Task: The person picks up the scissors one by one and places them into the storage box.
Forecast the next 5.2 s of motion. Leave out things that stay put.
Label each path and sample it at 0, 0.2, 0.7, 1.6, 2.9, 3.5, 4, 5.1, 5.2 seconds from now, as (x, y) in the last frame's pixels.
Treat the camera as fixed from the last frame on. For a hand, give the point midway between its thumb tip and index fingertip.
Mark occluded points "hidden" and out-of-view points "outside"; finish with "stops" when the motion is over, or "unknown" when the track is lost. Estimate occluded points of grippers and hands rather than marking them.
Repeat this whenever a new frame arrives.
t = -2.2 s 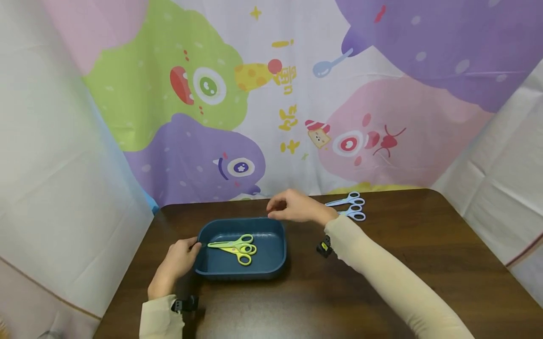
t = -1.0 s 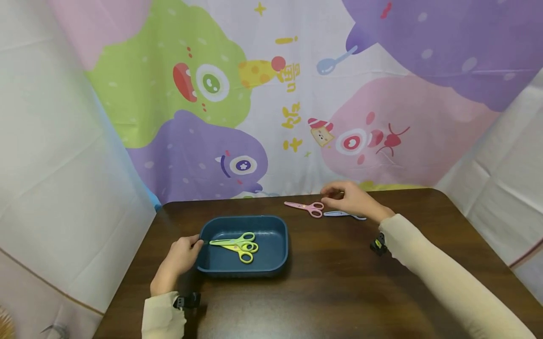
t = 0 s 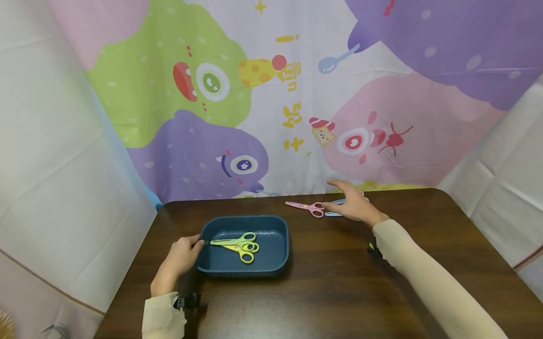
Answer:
pink scissors: (307, 207) (307, 207) (307, 207) (307, 207) (310, 207) (307, 207) (301, 204) (292, 202) (289, 201)
right hand: (320, 192) (318, 194) (312, 199) (311, 204) (312, 208) (311, 210) (307, 208) (300, 206) (296, 205)

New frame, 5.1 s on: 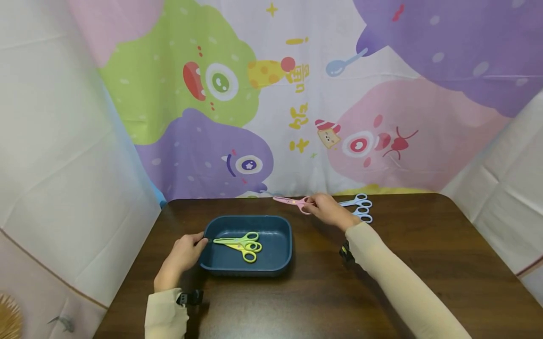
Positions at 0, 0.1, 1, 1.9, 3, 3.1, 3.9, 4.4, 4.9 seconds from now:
pink scissors: (296, 202) (294, 201) (266, 209) (240, 222) (233, 230) (234, 232) (235, 234) (238, 235) (242, 236)
right hand: (303, 206) (300, 205) (276, 211) (252, 221) (244, 228) stops

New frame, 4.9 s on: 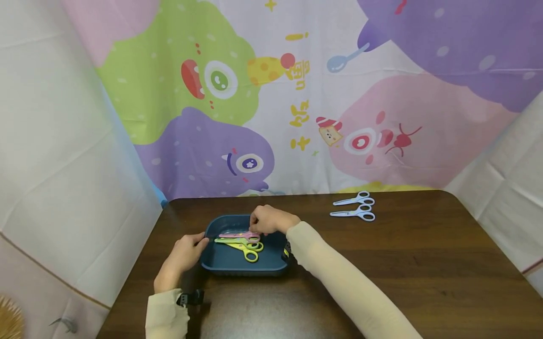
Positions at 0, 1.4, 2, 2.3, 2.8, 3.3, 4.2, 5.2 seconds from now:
right hand: (249, 228) (272, 223) (298, 227) (311, 227) (335, 221) (347, 212) (353, 209) (357, 212)

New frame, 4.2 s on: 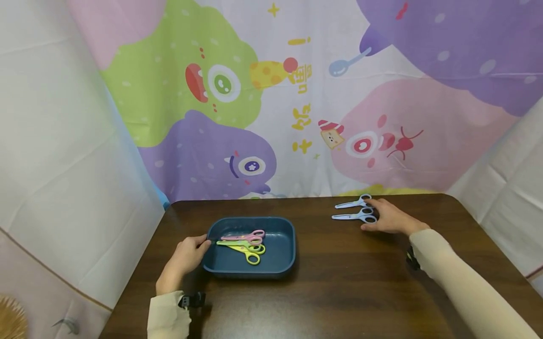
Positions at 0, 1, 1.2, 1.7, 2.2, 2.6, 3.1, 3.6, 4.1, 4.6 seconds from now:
light blue scissors: (356, 217) (357, 216) (359, 216) (361, 212) (359, 213) (356, 217) (351, 216) (343, 212) (332, 209) (315, 209)
right hand: (354, 211) (359, 215) (361, 215) (362, 214) (360, 213) (357, 216) (351, 215) (344, 211) (334, 209) (318, 208)

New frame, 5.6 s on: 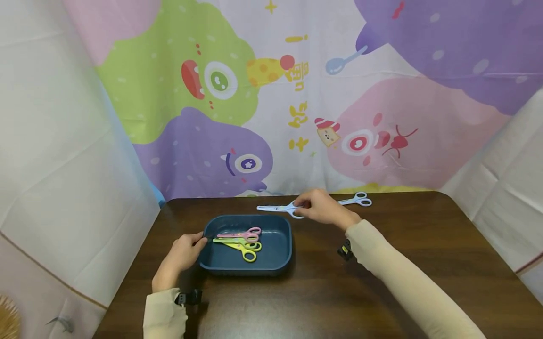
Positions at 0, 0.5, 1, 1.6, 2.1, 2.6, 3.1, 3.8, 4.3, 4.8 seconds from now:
light blue scissors: (283, 208) (269, 222) (255, 231) (245, 236) (238, 251) (231, 256) (230, 256) (240, 263) stops
right hand: (290, 209) (276, 218) (263, 226) (255, 230) (247, 242) (240, 247) (237, 245) (235, 246) (249, 241) (259, 235)

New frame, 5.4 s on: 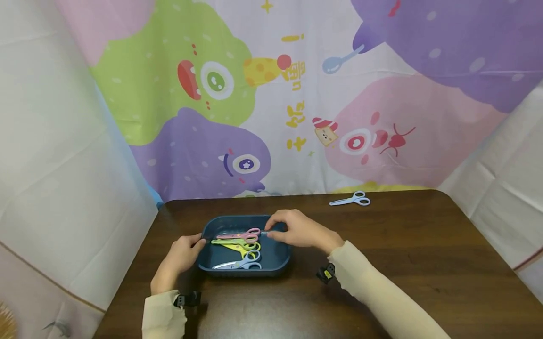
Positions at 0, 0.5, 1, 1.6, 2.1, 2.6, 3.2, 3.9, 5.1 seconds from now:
right hand: (264, 231) (267, 229) (279, 218) (309, 205) (333, 192) (347, 186) (348, 189) (350, 192) (352, 210)

